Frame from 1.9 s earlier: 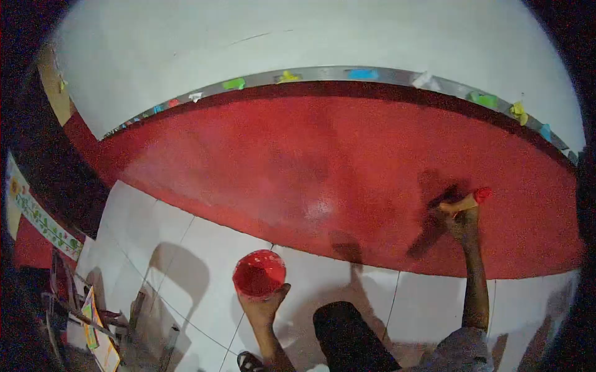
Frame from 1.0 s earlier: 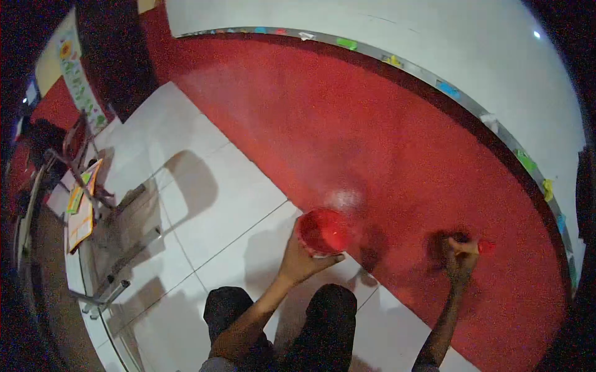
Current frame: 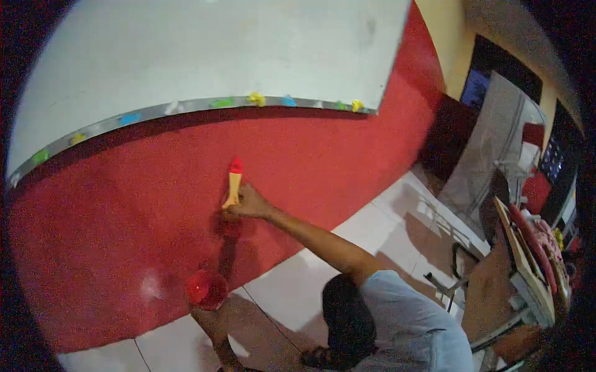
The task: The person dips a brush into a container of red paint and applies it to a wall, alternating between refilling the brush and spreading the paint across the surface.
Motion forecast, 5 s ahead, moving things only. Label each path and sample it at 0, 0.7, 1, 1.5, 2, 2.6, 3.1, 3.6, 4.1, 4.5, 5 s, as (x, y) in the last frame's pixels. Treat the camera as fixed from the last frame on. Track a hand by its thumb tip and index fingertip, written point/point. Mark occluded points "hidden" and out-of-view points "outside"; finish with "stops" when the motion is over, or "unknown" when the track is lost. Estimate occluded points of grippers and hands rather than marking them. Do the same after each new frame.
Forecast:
small red paint container: (207, 290) (215, 272) (230, 265) (221, 274) (204, 286) (209, 287) (209, 288) (204, 285) (197, 285) (187, 293) (185, 294)
paintbrush with red-tipped yellow handle: (233, 193) (229, 202) (254, 198) (236, 202) (216, 229) (212, 262) (212, 263) (206, 245) (210, 250) (195, 181) (108, 182)
left hand: (231, 298)/(197, 283) (237, 275)/(207, 270) (243, 277)/(211, 273) (244, 283)/(199, 280) (229, 283)/(186, 275) (233, 286)/(195, 275) (224, 286)/(191, 272) (225, 280)/(182, 276) (183, 294)/(182, 280) (206, 290)/(167, 292) (206, 293)/(165, 294)
right hand: (227, 206)/(226, 203) (225, 210)/(219, 207) (255, 203)/(247, 201) (237, 197)/(233, 196) (213, 237)/(208, 220) (214, 280)/(199, 273) (212, 282)/(198, 276) (205, 259)/(199, 248) (211, 244)/(207, 246) (184, 194)/(183, 176) (111, 178)/(89, 183)

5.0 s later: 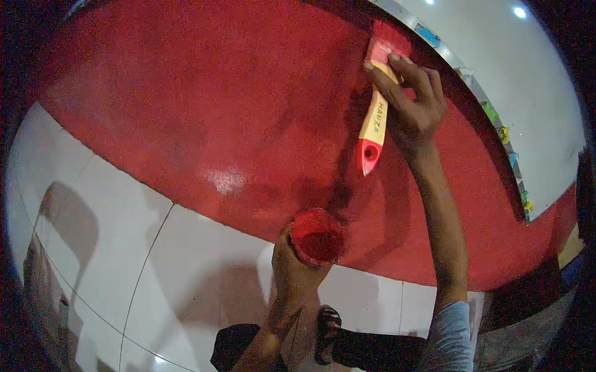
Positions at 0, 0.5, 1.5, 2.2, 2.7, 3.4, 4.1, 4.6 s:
small red paint container: (317, 238) (312, 236) (317, 237) (307, 238) (304, 234) (280, 229) (277, 229) (269, 237)
paintbrush with red-tipped yellow handle: (380, 88) (357, 129) (330, 104) (380, 140) (416, 118) (405, 130) (328, 172) (343, 100)
left hand: (335, 254)/(297, 220) (335, 252)/(291, 217) (335, 249)/(295, 221) (340, 256)/(286, 217) (330, 250)/(281, 216) (310, 241)/(254, 214) (297, 233)/(253, 212) (302, 245)/(244, 223)
right hand: (377, 87)/(365, 67) (359, 119)/(349, 108) (337, 102)/(322, 88) (382, 135)/(371, 128) (415, 110)/(412, 97) (383, 135)/(376, 126) (339, 166)/(319, 157) (333, 89)/(320, 68)

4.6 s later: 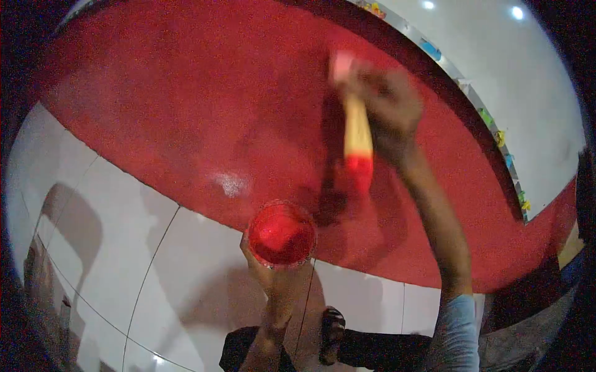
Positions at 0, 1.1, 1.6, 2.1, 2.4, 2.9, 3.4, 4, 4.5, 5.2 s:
small red paint container: (281, 234) (297, 238) (263, 240) (244, 239) (251, 240) hidden hidden hidden hidden hidden
paintbrush with red-tipped yellow handle: (354, 110) (373, 82) (397, 125) (356, 158) (404, 136) (447, 137) (460, 142) (398, 185) (398, 191) (380, 218)
left hand: (312, 242)/(258, 222) (324, 249)/(269, 226) (296, 256)/(236, 237) (274, 238)/(214, 229) (282, 241)/(221, 231) unknown
right hand: (344, 99)/(335, 81) (369, 81)/(363, 62) (385, 117)/(387, 106) (359, 157)/(361, 150) (375, 160)/(372, 159) (382, 162)/(388, 154) (414, 154)/(423, 146) (410, 169)/(417, 175) (388, 176)/(397, 170) (376, 206)/(377, 190)

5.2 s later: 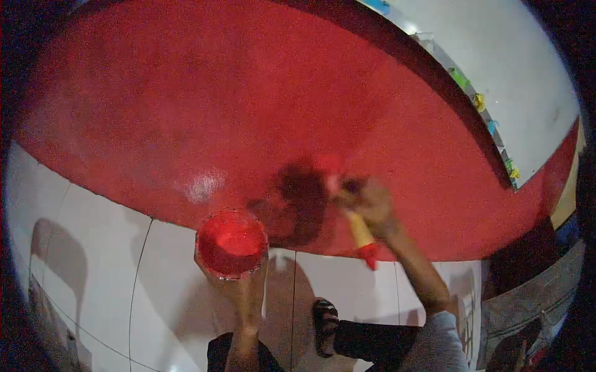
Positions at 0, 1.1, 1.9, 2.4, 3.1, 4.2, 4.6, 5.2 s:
small red paint container: hidden (238, 237) (244, 240) (244, 244) (247, 247) (214, 258) (164, 268) (182, 254)
paintbrush with red-tipped yellow handle: (348, 206) (358, 175) (367, 167) (391, 160) (420, 111) (278, 94) (258, 51) (294, 148)
right hand: (343, 194)/(341, 176) (359, 174)/(349, 164) (371, 162)/(365, 142) (383, 139)/(382, 122) (411, 97)/(411, 82) (276, 92)/(265, 73) (254, 60)/(241, 43) (299, 138)/(307, 136)

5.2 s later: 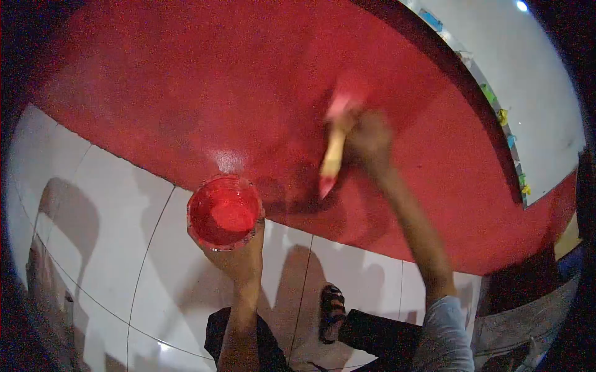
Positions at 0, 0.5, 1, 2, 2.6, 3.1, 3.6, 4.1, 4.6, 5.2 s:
small red paint container: (225, 212) (247, 208) (289, 209) (296, 298) (342, 243) (341, 270) (345, 270) (342, 266) (347, 267) (353, 264)
paintbrush with red-tipped yellow handle: (339, 131) (404, 141) (413, 156) (305, 263) (423, 224) (374, 261) (363, 259) (363, 257) (371, 243) (414, 220)
left hand: (259, 207)/(196, 203) (282, 209)/(227, 199) (321, 215)/(265, 198) (319, 292)/(278, 294) (356, 248)/(334, 235) (352, 277)/(328, 261) (359, 275)/(336, 256) (354, 267)/(332, 252) (362, 270)/(335, 257) (371, 271)/(334, 256)
right hand: (345, 123)/(351, 122) (400, 130)/(408, 121) (414, 143)/(418, 137) (312, 275)/(308, 266) (414, 233)/(416, 217) (368, 272)/(366, 260) (356, 271)/(354, 259) (358, 270)/(355, 258) (370, 248)/(364, 237) (422, 221)/(410, 216)

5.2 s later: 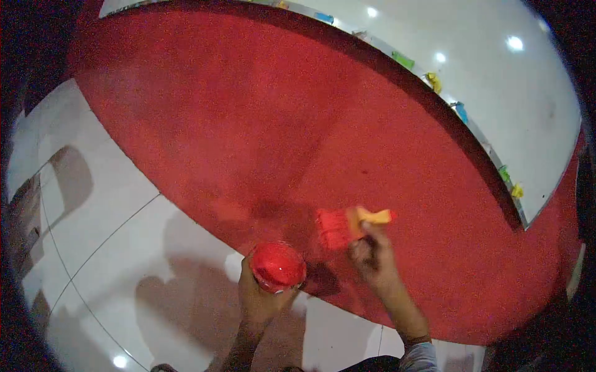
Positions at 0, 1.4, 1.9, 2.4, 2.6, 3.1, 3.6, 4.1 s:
small red paint container: (277, 267) (243, 255) (246, 257) (252, 256) (254, 261) (256, 261) (258, 257) (255, 262)
paintbrush with red-tipped yellow handle: (359, 221) (368, 92) (367, 123) (385, 124) (405, 118) (402, 144) (411, 116) (356, 151)
left hand: (302, 284)/(256, 250) (267, 273)/(227, 241) (269, 274)/(229, 240) (282, 275)/(239, 239) (277, 278)/(239, 247) (282, 282)/(243, 245) (266, 278)/(254, 241) (277, 282)/(238, 244)
right hand: (369, 221)/(356, 219) (376, 96)/(361, 81) (370, 121)/(361, 107) (388, 125)/(381, 115) (405, 115)/(396, 101) (404, 140)/(397, 128) (409, 115)/(404, 99) (360, 156)/(350, 143)

